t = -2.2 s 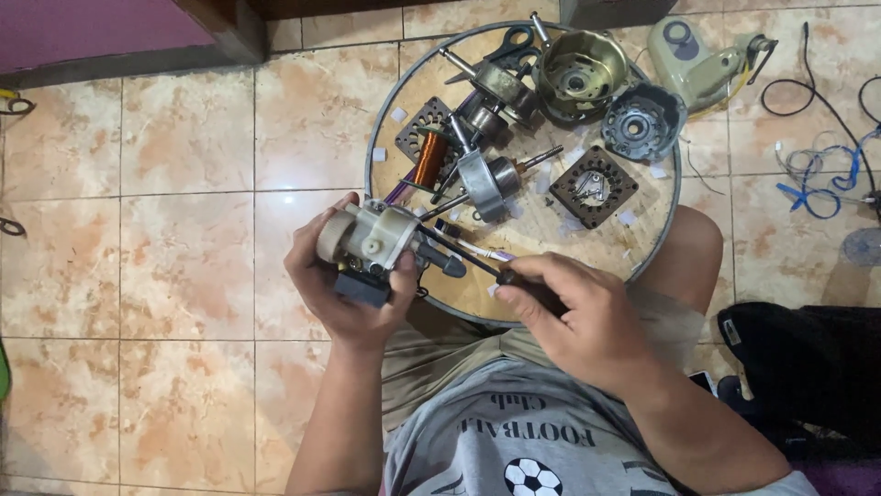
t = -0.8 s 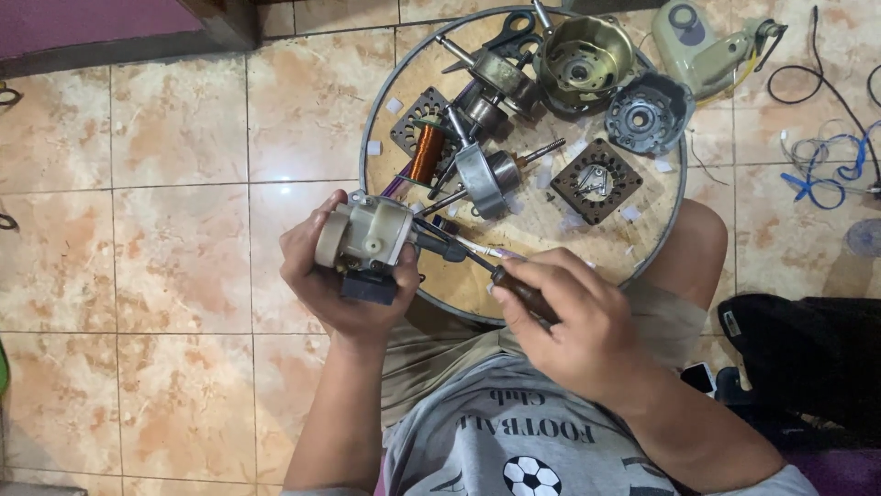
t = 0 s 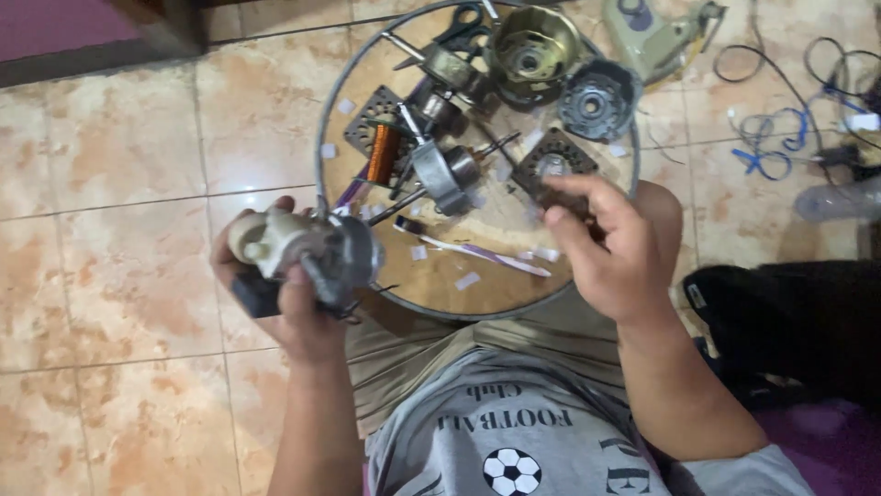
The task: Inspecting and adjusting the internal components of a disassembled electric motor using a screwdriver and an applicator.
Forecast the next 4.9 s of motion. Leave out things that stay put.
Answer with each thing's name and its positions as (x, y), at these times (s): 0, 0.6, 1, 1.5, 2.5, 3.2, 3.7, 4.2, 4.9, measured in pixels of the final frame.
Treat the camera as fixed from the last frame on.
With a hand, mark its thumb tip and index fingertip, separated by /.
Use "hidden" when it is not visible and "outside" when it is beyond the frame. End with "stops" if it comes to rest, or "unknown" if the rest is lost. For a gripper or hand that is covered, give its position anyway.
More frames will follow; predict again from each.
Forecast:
motor end cover with cream gearbox: (306, 258) (368, 262) (368, 256) (361, 249) (447, 254) (484, 247) (483, 246) (527, 269) (599, 217)
brown-handled screwdriver: (530, 182) (502, 200) (489, 195) stops
left hand: (297, 265)/(238, 222) (335, 262)/(330, 226) (306, 243)/(354, 213) (301, 239)/(337, 223) (365, 250)/(418, 197) (410, 260)/(426, 216) (408, 260)/(422, 228) (439, 275)/(459, 241) (472, 219)/(436, 121)
right hand: (556, 216)/(548, 190) (509, 231)/(513, 201) (494, 223)/(498, 202) (527, 209)/(534, 177) (485, 269)/(457, 215) (546, 219)/(499, 225) (541, 201)/(483, 222) (580, 258)/(533, 211) (661, 220)/(612, 165)

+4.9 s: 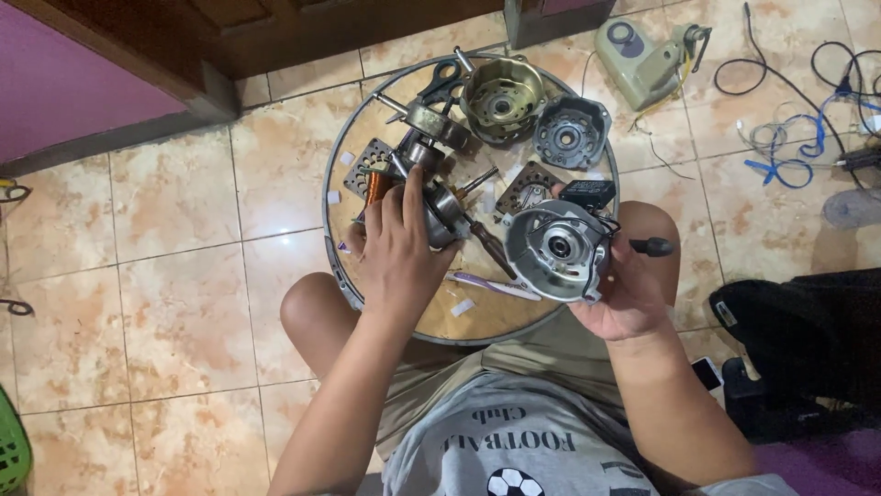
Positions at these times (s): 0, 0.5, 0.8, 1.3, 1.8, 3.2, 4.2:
motor end cover with cream gearbox: (564, 242) (572, 249) (584, 238) (591, 231) (587, 193) (372, 225) (386, 223)
silver motor housing with rotor shaft: (440, 211) (432, 218) (392, 241) (366, 236) (395, 224) (389, 249) (385, 249)
left hand: (456, 250)/(414, 167) (446, 254)/(408, 178) (446, 267)/(348, 199) (415, 262)/(327, 209) (443, 243)/(353, 188) (451, 260)/(368, 194) (451, 270)/(358, 189)
right hand: (619, 242)/(573, 196) (627, 251)/(586, 198) (655, 236)/(604, 187) (657, 229)/(603, 170) (668, 187)/(606, 133) (360, 264)/(346, 159) (419, 265)/(357, 169)

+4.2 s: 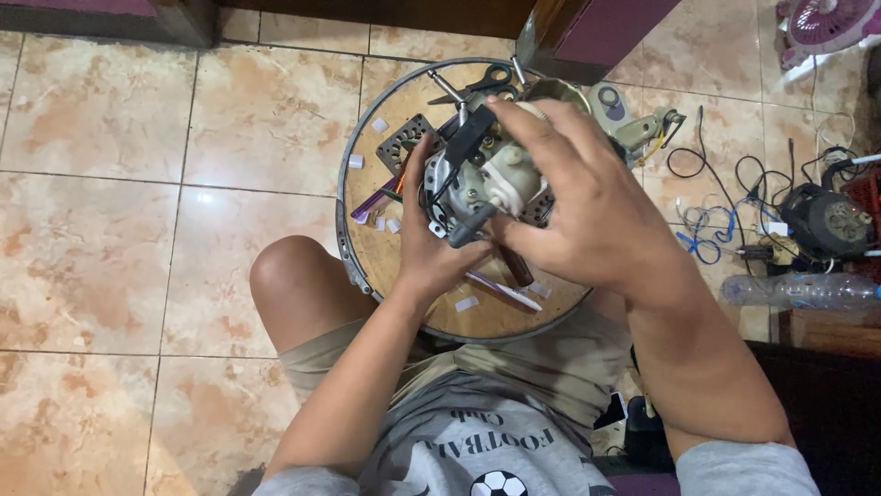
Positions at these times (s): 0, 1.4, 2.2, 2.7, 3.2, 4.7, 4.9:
motor end cover with cream gearbox: (493, 168) (494, 172) (489, 176) (470, 156) (409, 150) (484, 149) (479, 150)
silver motor housing with rotor shaft: (447, 204) (461, 204) (458, 206) (450, 192) (433, 197) (480, 201) (475, 202)
left hand: (500, 242)/(428, 137) (504, 225)/(439, 153) (497, 224)/(457, 161) (458, 233)/(427, 121) (380, 178)/(395, 130) (429, 164)/(428, 145) (421, 162)/(418, 162)
right hand: (501, 221)/(496, 102) (467, 226)/(522, 127) (470, 243)/(515, 112) (492, 214)/(528, 121) (502, 188)/(499, 138) (528, 149)/(528, 141) (527, 154)/(529, 140)

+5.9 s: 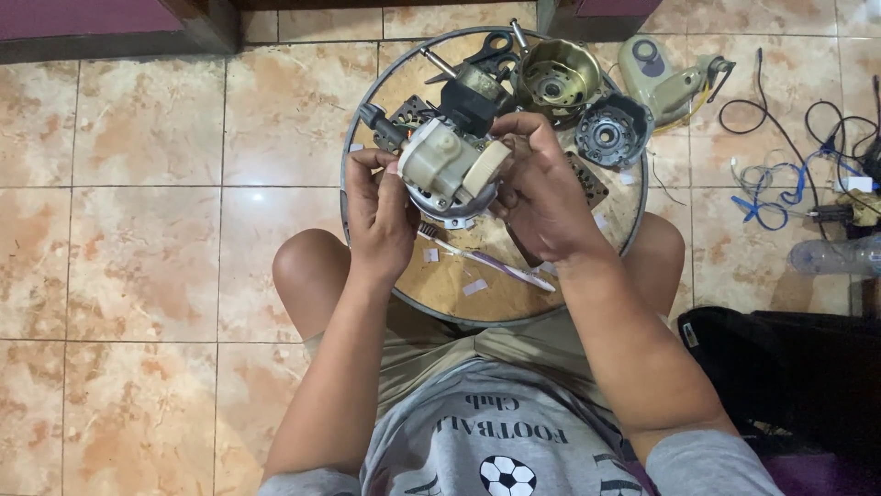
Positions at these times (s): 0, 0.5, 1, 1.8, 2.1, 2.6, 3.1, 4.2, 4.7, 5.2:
motor end cover with cream gearbox: (449, 163) (447, 160) (447, 160) (437, 146) (438, 158) (453, 158) (457, 160) (447, 153) stops
left hand: (388, 169)/(395, 162) (387, 166)/(391, 161) (388, 166)/(390, 161) (391, 162)/(399, 152) (390, 176)/(399, 151) (395, 171)/(406, 154) (398, 174)/(402, 151) (390, 173)/(402, 150) (392, 170)/(409, 140) (389, 170)/(399, 142)
right hand: (498, 172)/(496, 124) (496, 172)/(492, 122) (497, 176)/(496, 126) (497, 160)/(486, 109) (498, 165)/(479, 123) (501, 162)/(487, 123) (504, 173)/(485, 124) (498, 162)/(470, 123) (487, 201)/(475, 119) (504, 152)/(480, 121)

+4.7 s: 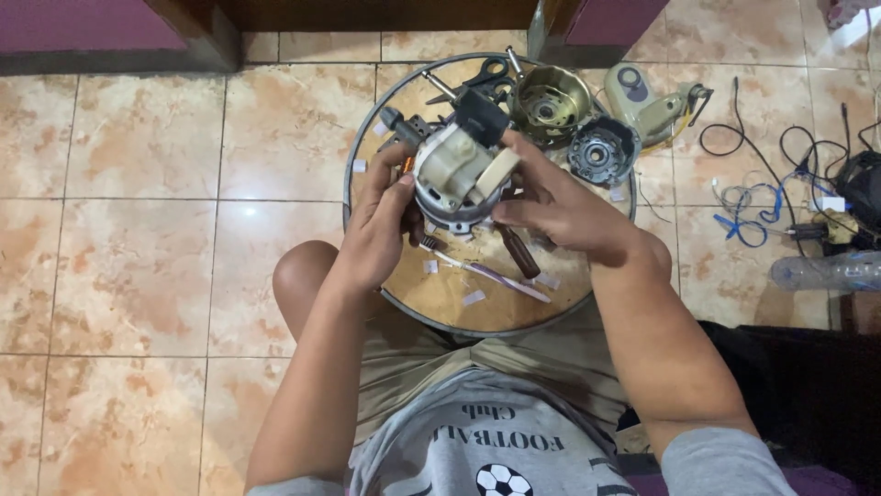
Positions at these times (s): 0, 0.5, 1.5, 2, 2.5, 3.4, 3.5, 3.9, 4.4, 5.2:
motor end cover with cream gearbox: (460, 167) (454, 164) (458, 165) (462, 166) (474, 163) (451, 171) (449, 172) (429, 165) stops
silver motor housing with rotor shaft: (456, 222) (452, 217) (456, 218) (458, 219) (465, 216) (453, 221) (451, 221) (443, 216) stops
left hand: (403, 179)/(419, 150) (398, 179)/(408, 153) (405, 177)/(415, 152) (405, 177)/(417, 152) (418, 188)/(425, 150) (487, 230)/(434, 140) (484, 227)/(430, 141) (473, 218)/(408, 151) (469, 224)/(413, 162) (475, 217)/(406, 158)
right hand: (493, 209)/(482, 132) (508, 163)/(485, 134) (508, 163)/(491, 134) (511, 163)/(496, 136) (518, 163)/(496, 129) (514, 170)/(477, 131) (513, 169)/(478, 134) (586, 160)/(585, 146) (568, 200)/(569, 204) (598, 196)/(587, 197)

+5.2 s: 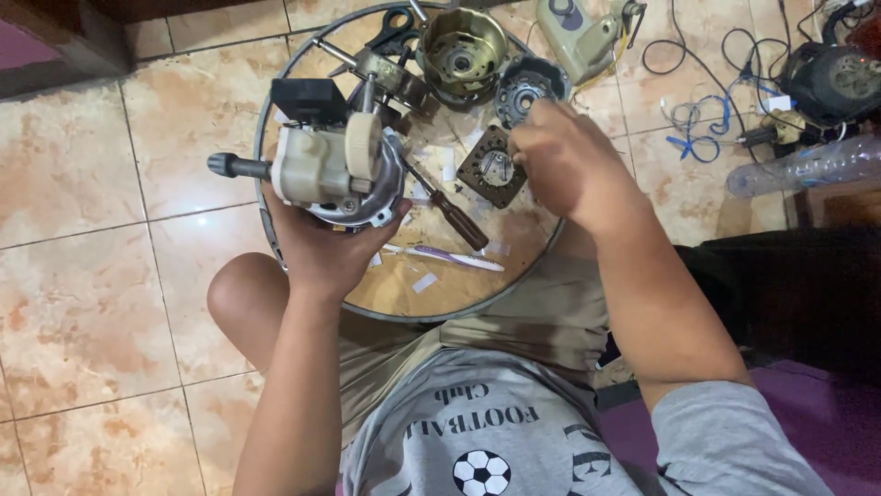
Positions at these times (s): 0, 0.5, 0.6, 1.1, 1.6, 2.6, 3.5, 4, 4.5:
motor end cover with cream gearbox: (326, 164) (338, 159) (339, 162) (342, 166) (341, 166) (345, 171) (345, 173) (347, 162) (346, 164)
left hand: (398, 208)/(304, 159) (398, 207)/(309, 148) (400, 211)/(304, 143) (396, 213)/(309, 149) (399, 211)/(306, 148) (406, 210)/(302, 137) (404, 207)/(275, 133) (405, 210)/(278, 132) (406, 210)/(261, 131)
right hand: (532, 155)/(522, 159) (496, 165)/(495, 167) (495, 165)/(494, 167) (490, 166)/(485, 169) (491, 172)/(497, 165) (387, 213)/(367, 128) (383, 212)/(369, 131) (386, 202)/(373, 126) (384, 200)/(376, 123)

